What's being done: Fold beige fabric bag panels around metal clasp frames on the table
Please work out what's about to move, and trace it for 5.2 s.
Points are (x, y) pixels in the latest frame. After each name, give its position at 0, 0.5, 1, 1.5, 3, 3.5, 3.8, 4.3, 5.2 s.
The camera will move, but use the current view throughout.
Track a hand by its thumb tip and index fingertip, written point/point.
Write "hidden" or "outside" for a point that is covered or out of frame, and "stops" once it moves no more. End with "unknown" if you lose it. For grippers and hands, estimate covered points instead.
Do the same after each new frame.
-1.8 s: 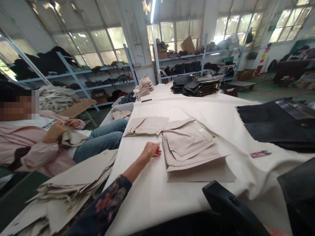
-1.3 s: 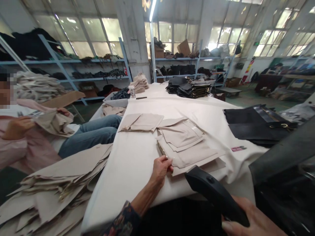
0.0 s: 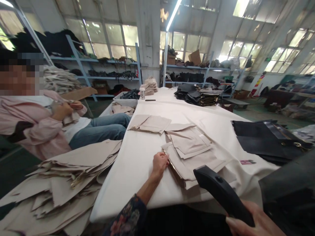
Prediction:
black handheld trimmer tool: (212, 195) (208, 185) (186, 173) (185, 178) (254, 233) (211, 207) (199, 201) (187, 188) (216, 201)
beige bag panel with gold clasp: (195, 169) (197, 172) (200, 182) (199, 185) (155, 159) (153, 157) (152, 158) (151, 159) (154, 154)

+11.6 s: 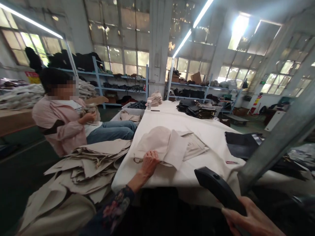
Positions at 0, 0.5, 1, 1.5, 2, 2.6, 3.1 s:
black handheld trimmer tool: hidden (195, 186) (198, 174) (201, 171) (181, 155) (183, 152) (201, 180)
beige bag panel with gold clasp: (160, 146) (156, 154) (156, 152) (156, 150) (152, 151) (152, 153) (157, 157)
left hand: (154, 156)/(156, 151) (151, 165)/(155, 158) (162, 168)/(170, 163) (171, 155)/(173, 155) (171, 157)/(173, 158) (169, 163)/(172, 164) (169, 173)/(173, 171)

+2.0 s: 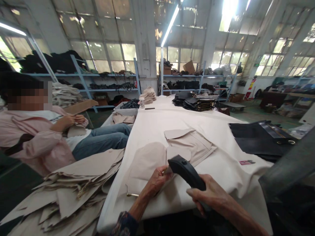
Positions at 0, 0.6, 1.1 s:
black handheld trimmer tool: (188, 174) (191, 168) (222, 208)
beige bag panel with gold clasp: (149, 167) (149, 168) (157, 171)
left hand: (174, 173)/(176, 172) (173, 179)/(177, 181) (175, 191)/(179, 187)
right hand: (188, 189)/(193, 192) (190, 184)/(197, 189) (226, 233)/outside

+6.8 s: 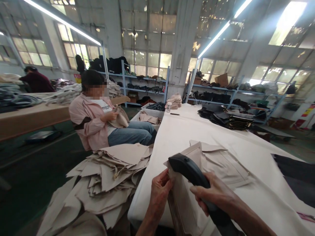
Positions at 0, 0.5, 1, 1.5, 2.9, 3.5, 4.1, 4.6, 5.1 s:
black handheld trimmer tool: (190, 172) (198, 182) (241, 173) outside hidden (296, 222) (272, 180) (273, 189) (276, 205)
beige bag panel with gold clasp: (190, 190) (190, 201) (198, 205) (191, 206) (173, 138) stops
beige bag panel with gold clasp: (224, 166) (224, 166) (224, 166) (224, 166) (224, 166) (247, 164) (232, 157) (236, 159) outside
left hand: (177, 176)/(177, 168) (179, 178)/(178, 167) (176, 184)/(174, 175) (178, 188)/(174, 179) (193, 143)/(194, 144) (228, 182)/(225, 173) (225, 179)/(226, 175) (216, 151)/(218, 153) (229, 169)/(232, 164)
right hand: (190, 186)/(195, 191) (200, 200)/(205, 204) (234, 179)/(241, 188) outside unknown

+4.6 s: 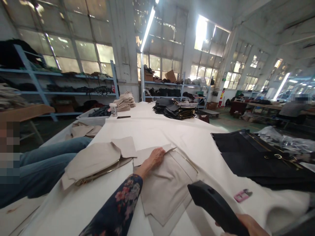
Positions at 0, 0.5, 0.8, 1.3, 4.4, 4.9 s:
black handheld trimmer tool: (217, 217) outside hidden hidden hidden hidden
beige bag panel with gold clasp: (166, 182) outside hidden hidden hidden hidden
left hand: (164, 155)/(165, 157) (154, 217)/(165, 192) unknown

